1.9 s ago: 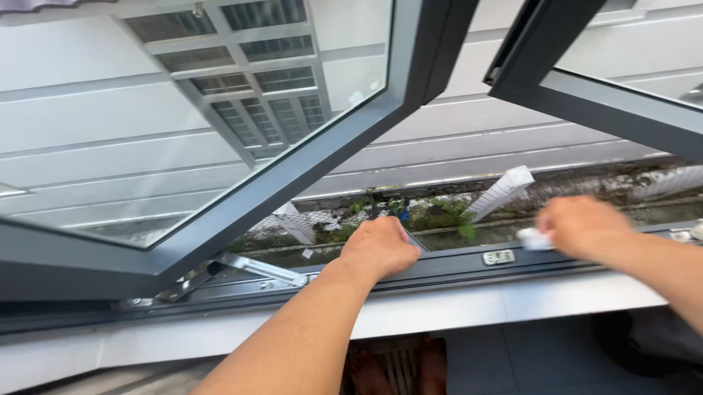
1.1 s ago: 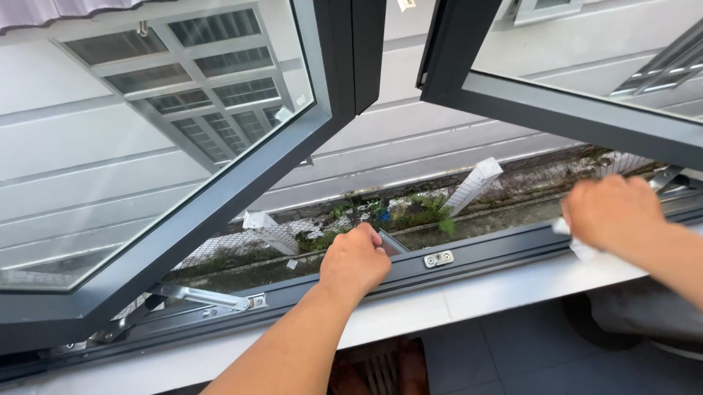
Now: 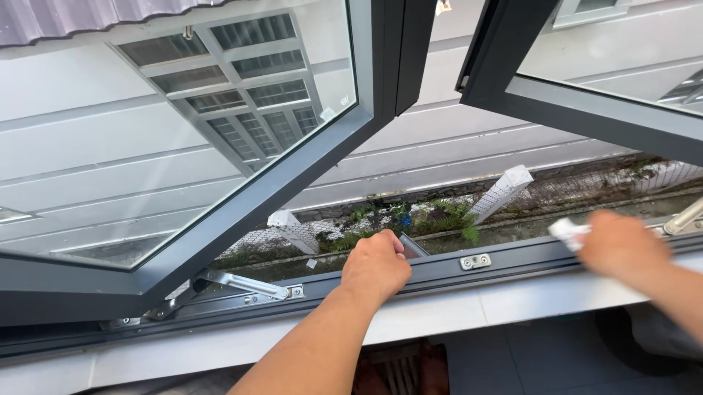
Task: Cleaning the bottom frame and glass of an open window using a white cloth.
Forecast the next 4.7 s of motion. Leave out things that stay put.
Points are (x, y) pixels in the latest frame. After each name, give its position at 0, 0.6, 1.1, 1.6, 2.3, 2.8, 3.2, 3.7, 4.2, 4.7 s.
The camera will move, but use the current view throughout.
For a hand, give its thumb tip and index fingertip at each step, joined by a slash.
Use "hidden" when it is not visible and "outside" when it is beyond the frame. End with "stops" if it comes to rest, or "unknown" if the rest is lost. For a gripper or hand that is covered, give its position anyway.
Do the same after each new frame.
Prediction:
white cloth: (568, 232) (510, 239) (417, 254) (395, 260) (290, 277) (250, 293) (219, 257) (231, 283) (253, 280) (256, 270)
left hand: (398, 259)/(398, 253) (372, 263)/(374, 257) (281, 257)/(281, 243) (217, 271)/(225, 262) (219, 266)/(224, 256) (165, 288)/(176, 277) (150, 297)/(158, 285) (140, 309)/(149, 298) (167, 316)/(169, 298) (202, 303)/(187, 285)
right hand: (581, 240)/(596, 233) (519, 239)/(522, 239) (416, 255)/(425, 251) (372, 255)/(378, 250) (291, 275)/(297, 266) (261, 300)/(261, 292) (217, 257)/(228, 251) (224, 285)/(236, 280) (241, 279)/(258, 277) (247, 271)/(261, 263)

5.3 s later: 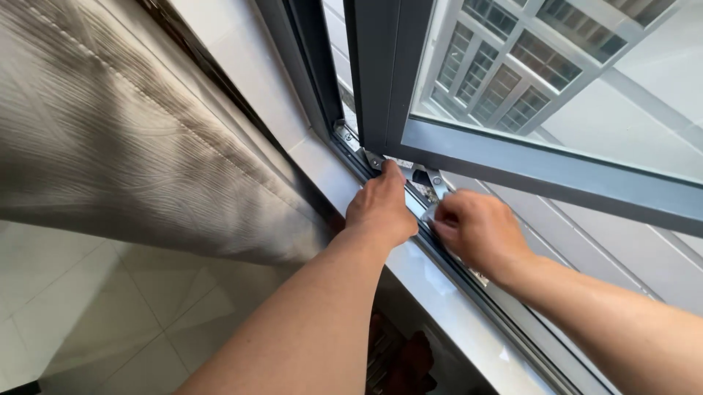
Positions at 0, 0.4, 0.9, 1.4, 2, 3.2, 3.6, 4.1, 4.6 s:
white cloth: (433, 214) (417, 199) (389, 180) (417, 196) (361, 184) (398, 178) (441, 203) (455, 251) (445, 235)
left hand: (403, 221)/(397, 180) (397, 222)/(373, 170) (403, 225)/(342, 199) (400, 220)/(352, 195) (350, 163)/(346, 158) (409, 210)/(407, 190) (426, 235)/(438, 223) (432, 263)/(442, 257) (425, 246)/(427, 242)
right hand: (438, 225)/(443, 220) (418, 181)/(432, 185) (387, 178)/(398, 180) (418, 174)/(433, 186) (458, 213)/(442, 208) (474, 235)/(457, 225) (478, 244)/(461, 235) (480, 243)/(464, 236) (477, 248)/(459, 241)

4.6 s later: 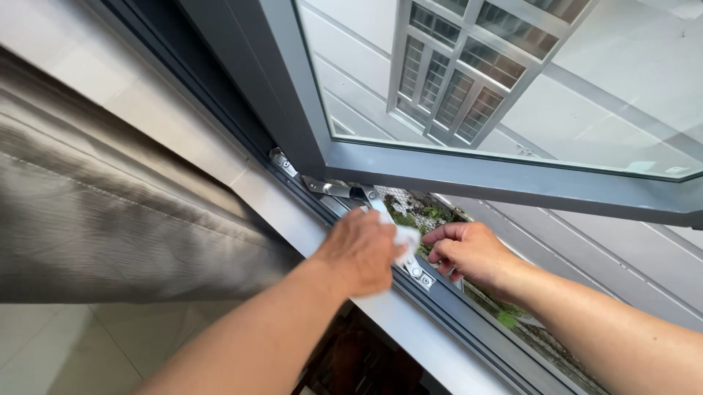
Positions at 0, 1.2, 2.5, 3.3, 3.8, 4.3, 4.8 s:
white cloth: (403, 240) (385, 218) (377, 217) (405, 234) (392, 213) (378, 220) (407, 221)
left hand: (386, 254)/(389, 250) (373, 239)/(386, 241) (377, 236)/(380, 227) (388, 249)/(403, 241) (378, 237)/(388, 229) (396, 245)/(405, 241) (392, 245)/(400, 240)
right hand: (439, 248)/(423, 244) (438, 246)/(425, 241) (438, 249)/(422, 245) (440, 243)/(423, 241) (436, 241)/(418, 238) (431, 233)/(418, 229) (437, 226)/(421, 224)

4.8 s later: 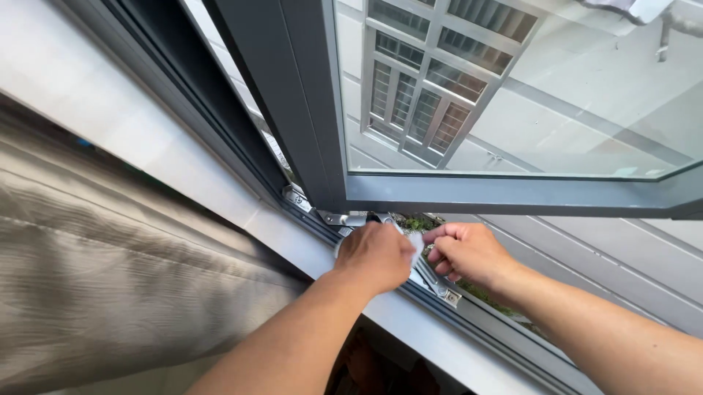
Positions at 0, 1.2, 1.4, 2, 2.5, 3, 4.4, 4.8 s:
white cloth: (411, 244) (471, 214) (573, 204) (359, 200) (370, 256) (350, 217) (419, 241) (370, 258)
left hand: (401, 269)/(407, 263) (429, 232)/(441, 221) (399, 230)/(409, 218) (324, 248)/(331, 239) (317, 259)/(329, 243) (317, 210)/(313, 209) (401, 240)/(408, 226) (345, 241)/(339, 239)
right hand: (438, 244)/(422, 243) (491, 216)/(491, 203) (588, 204)/(595, 201) (362, 195)/(368, 204) (389, 254)/(360, 242) (397, 209)/(385, 193) (424, 261)/(410, 264) (449, 267)/(427, 265)

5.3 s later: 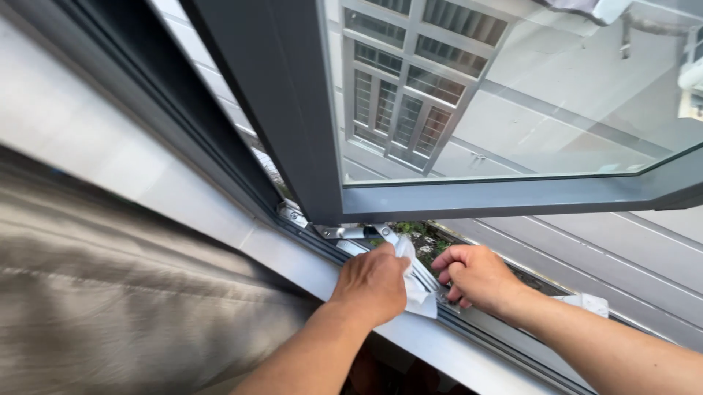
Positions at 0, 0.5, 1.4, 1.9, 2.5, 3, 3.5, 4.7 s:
white cloth: (415, 285) (429, 274) (403, 309) (404, 251) (358, 240) (358, 241) (359, 237) (275, 226)
left hand: (398, 266)/(393, 266) (412, 296)/(419, 285) (414, 279)/(417, 273) (402, 280)/(401, 279) (338, 255)/(339, 256) (340, 254)/(340, 256) (353, 267)/(354, 268) (288, 282)/(289, 246)
right hand: (454, 270)/(434, 270) (460, 273)/(439, 271) (468, 269)/(449, 264) (468, 269)/(449, 264) (467, 272)/(448, 270) (463, 271)/(445, 268) (465, 273)/(444, 269) (294, 227)/(270, 208)

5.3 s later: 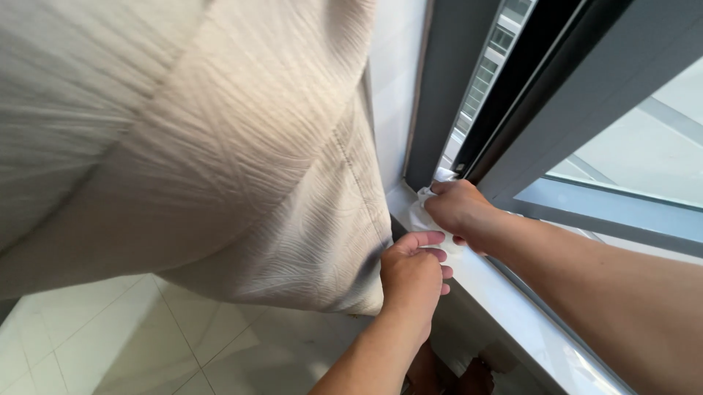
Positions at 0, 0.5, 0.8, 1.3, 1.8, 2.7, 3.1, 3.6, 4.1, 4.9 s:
white cloth: (425, 215) (568, 289) (611, 304) (475, 253) (662, 379) outside outside outside outside outside
left hand: (433, 265)/(448, 241) (432, 285)/(443, 271) (462, 285)/(473, 270) (447, 280)/(450, 260) (488, 294)/(490, 280) (623, 376)/(634, 372) outside outside outside (649, 384)/(661, 380)
right hand: (432, 205)/(427, 191) (557, 250)/(561, 257) (631, 272)/(610, 265) (484, 259)/(462, 239) outside/(697, 383) outside outside outside outside outside

